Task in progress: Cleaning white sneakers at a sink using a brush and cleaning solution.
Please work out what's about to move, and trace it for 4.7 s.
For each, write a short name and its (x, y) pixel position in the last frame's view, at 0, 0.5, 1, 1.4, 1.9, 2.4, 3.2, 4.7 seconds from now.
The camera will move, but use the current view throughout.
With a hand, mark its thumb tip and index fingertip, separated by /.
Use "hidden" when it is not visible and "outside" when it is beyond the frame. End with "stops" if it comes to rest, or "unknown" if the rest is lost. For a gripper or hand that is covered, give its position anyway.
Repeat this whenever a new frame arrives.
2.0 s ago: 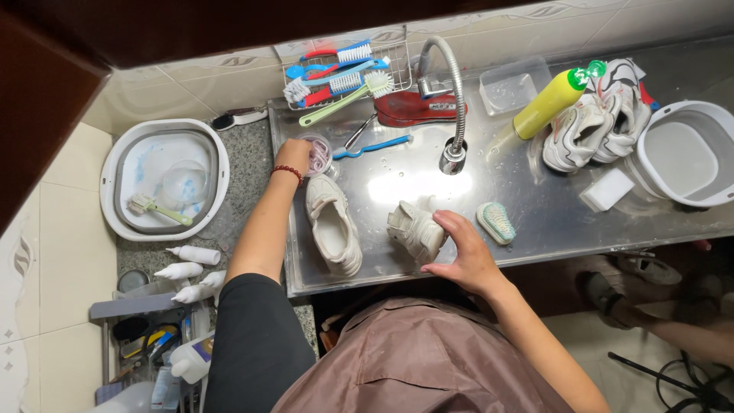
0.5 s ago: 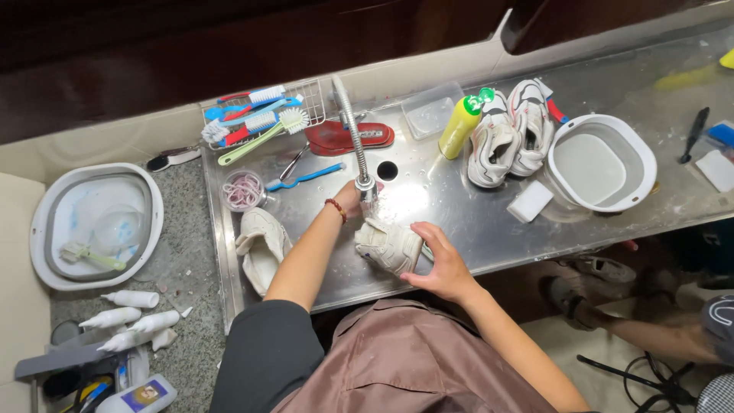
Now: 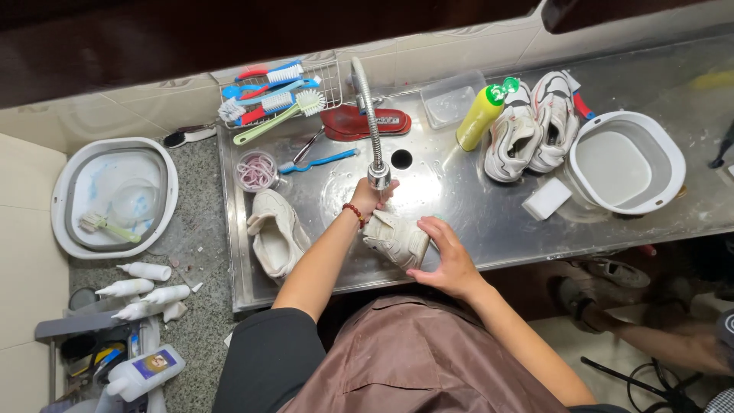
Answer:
white sneaker: (396, 239) (396, 242) (396, 238) (398, 240) (388, 227) (369, 238) (381, 235) (369, 240)
oval white scrub brush with green bristles: (441, 237) (441, 237) (441, 237) (441, 237) (441, 237) (435, 227) (413, 218) (380, 223)
left hand: (397, 187)/(395, 187) (391, 185)/(388, 191) (372, 175)/(375, 182) (368, 137)/(370, 103) (368, 177)/(361, 179) (344, 230)/(353, 216) (350, 221)/(363, 214) (353, 216)/(369, 212)
right hand: (411, 273)/(419, 223) (411, 274)/(420, 223) (412, 273)/(421, 223) (414, 275)/(424, 224) (397, 262)/(412, 207) (421, 243)/(435, 207) (413, 225)/(415, 201) (375, 234)/(377, 202)

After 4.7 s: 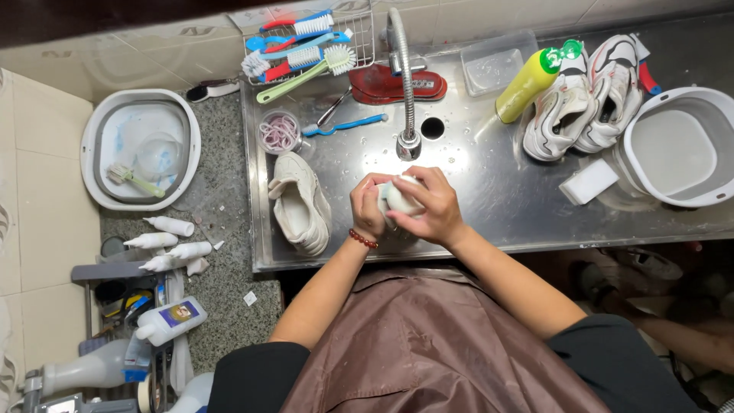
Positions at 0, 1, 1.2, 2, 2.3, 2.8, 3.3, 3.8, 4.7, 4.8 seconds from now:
white sneaker: (389, 213) (383, 198) (380, 190) (379, 194) (395, 209) (417, 218) (423, 212) (386, 197) (371, 208) (374, 214)
oval white scrub brush with green bristles: (401, 196) (394, 190) (406, 203) (394, 200) (404, 194) (435, 212) (443, 203) (407, 199) (403, 188) (396, 186)
left hand: (374, 187)/(391, 184) (365, 176)/(379, 177) (353, 179)/(367, 173) (362, 181)/(376, 180) (377, 188)/(391, 186) (408, 188)/(421, 192) (411, 191)/(419, 189) (365, 179)/(378, 178) (346, 192)/(357, 191) (349, 194)/(359, 191)
right hand: (395, 209)/(401, 176) (383, 212)/(387, 181) (390, 217)/(395, 187) (382, 213)/(388, 188) (391, 205)/(398, 179) (430, 218)/(445, 195) (433, 205)/(448, 181) (401, 202)/(407, 178) (390, 193)/(394, 172) (384, 187)/(387, 164)

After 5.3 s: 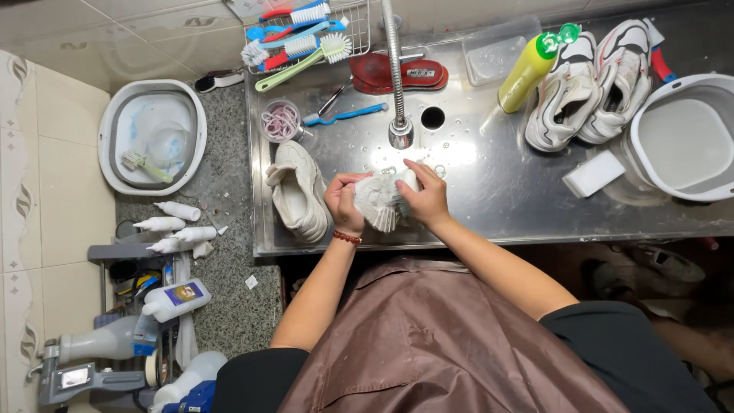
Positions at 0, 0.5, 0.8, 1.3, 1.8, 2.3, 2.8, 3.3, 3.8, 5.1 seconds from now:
white sneaker: (378, 201) (375, 200) (371, 199) (372, 192) (390, 190) (405, 195) (407, 194) (400, 189) (382, 180) (380, 196)
oval white scrub brush with green bristles: (407, 182) (397, 182) (389, 188) (391, 182) (400, 179) (416, 165) (412, 166) (410, 180) (397, 191) (393, 197)
left hand: (352, 186)/(361, 183) (350, 183)/(361, 178) (346, 184)/(358, 179) (348, 176)/(361, 170) (367, 173)/(381, 169) (379, 173)/(399, 168) (383, 170)/(407, 166) (375, 170)/(396, 167) (356, 166)/(372, 170) (364, 180)/(370, 176)
right hand: (398, 182)/(405, 161) (384, 181)/(396, 158) (376, 193)/(382, 165) (382, 189)/(396, 154) (389, 194)/(395, 159) (401, 187)/(402, 151) (400, 195)/(396, 160) (400, 197)/(402, 166) (384, 206)/(393, 175) (378, 211)/(386, 183)

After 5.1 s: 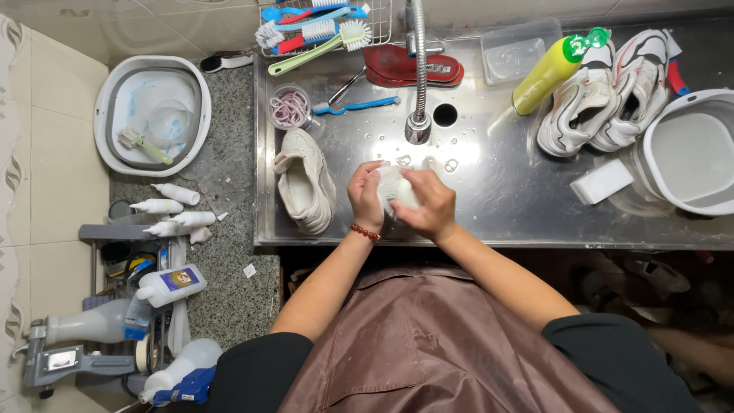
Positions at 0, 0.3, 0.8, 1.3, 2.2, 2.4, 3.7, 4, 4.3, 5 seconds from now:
white sneaker: (389, 190) (385, 198) (377, 200) (374, 196) (379, 184) (382, 186) (375, 199) (374, 200) (369, 199) (373, 193)
oval white scrub brush with green bristles: (406, 192) (405, 188) (404, 187) (394, 183) (384, 203) (406, 211) (405, 184) (406, 181) (401, 181) (381, 192)
left hand: (374, 174)/(380, 169) (370, 182)/(376, 176) (353, 185)/(359, 182) (355, 185)/(364, 181) (352, 175)/(362, 171) (354, 171)/(364, 168) (351, 185)/(359, 184) (347, 185)/(356, 184) (340, 180)/(349, 180) (355, 172)/(365, 170)
right hand: (390, 206)/(399, 177) (392, 198)/(401, 172) (392, 195)/(400, 169) (384, 195)/(393, 168) (372, 223)/(378, 194) (388, 222)/(394, 194) (391, 193)/(396, 166) (393, 190)/(398, 167) (387, 184)/(394, 159) (375, 200)/(381, 168)

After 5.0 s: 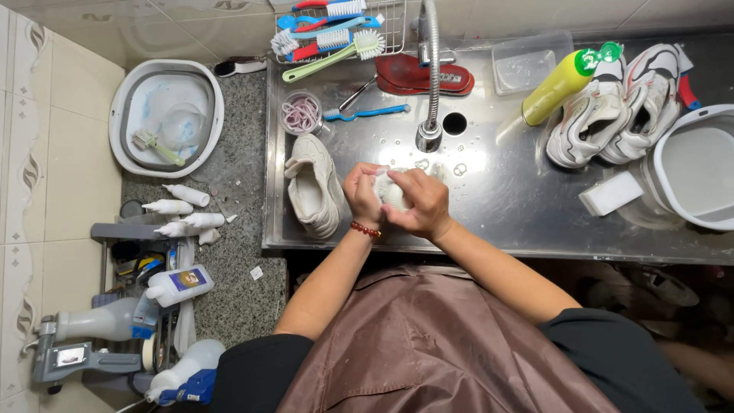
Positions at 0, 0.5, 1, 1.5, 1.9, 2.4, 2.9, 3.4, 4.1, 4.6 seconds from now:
white sneaker: (385, 195) (382, 183) (381, 188) (387, 197) (405, 196) (413, 199) (415, 190) (418, 194) (405, 179) (399, 187)
oval white scrub brush with green bristles: (395, 194) (404, 204) (409, 199) (400, 188) (428, 175) (435, 174) (450, 189) (434, 178) (429, 185) (416, 181)
left hand: (368, 174)/(378, 173) (355, 166)/(362, 164) (349, 171)/(361, 168) (365, 180)/(380, 179) (380, 179)/(397, 180) (389, 180)/(403, 180) (416, 189)/(415, 171) (425, 188)/(422, 157) (402, 178)/(394, 156) (393, 189)/(397, 167)
right hand: (388, 201)/(395, 170) (389, 213)/(396, 181) (398, 203)/(406, 174) (390, 199)/(399, 165) (410, 194)/(414, 158) (413, 192)/(417, 155) (455, 169)/(467, 139) (426, 194)/(449, 156) (421, 195)/(436, 162) (410, 195)/(420, 156)

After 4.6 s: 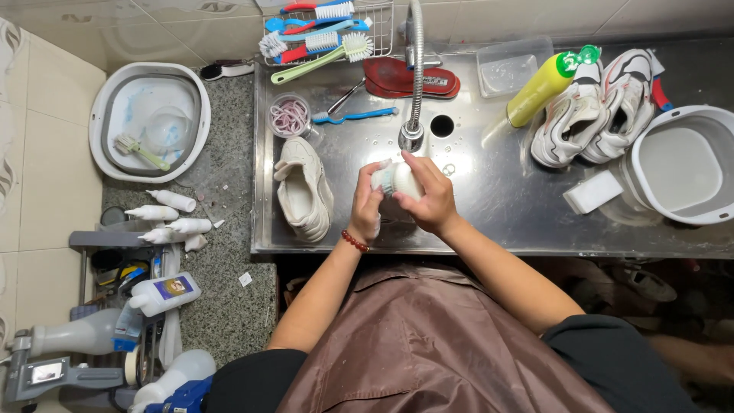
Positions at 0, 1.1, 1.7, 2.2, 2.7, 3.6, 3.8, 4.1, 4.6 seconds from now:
white sneaker: (387, 187) (376, 195) (382, 193) (381, 190) (369, 188) (385, 193) (382, 197) (387, 205) (384, 190)
oval white scrub brush with green bristles: (403, 180) (396, 181) (410, 188) (395, 191) (384, 186) (406, 183) (398, 189) (398, 192) (400, 215)
left hand: (380, 189)/(383, 168) (353, 180)/(365, 175) (354, 176)/(365, 172) (361, 174)/(372, 170) (358, 174)/(372, 170) (365, 178)/(377, 174) (366, 176)/(378, 172) (367, 176)/(377, 172) (357, 163)/(364, 164)
right hand: (397, 195)/(406, 155) (387, 193)/(397, 162) (399, 200)/(408, 170) (387, 208)/(396, 176) (377, 204)/(384, 172) (399, 193)/(403, 162) (393, 196)/(398, 164) (391, 200)/(398, 166) (393, 229)/(396, 202)

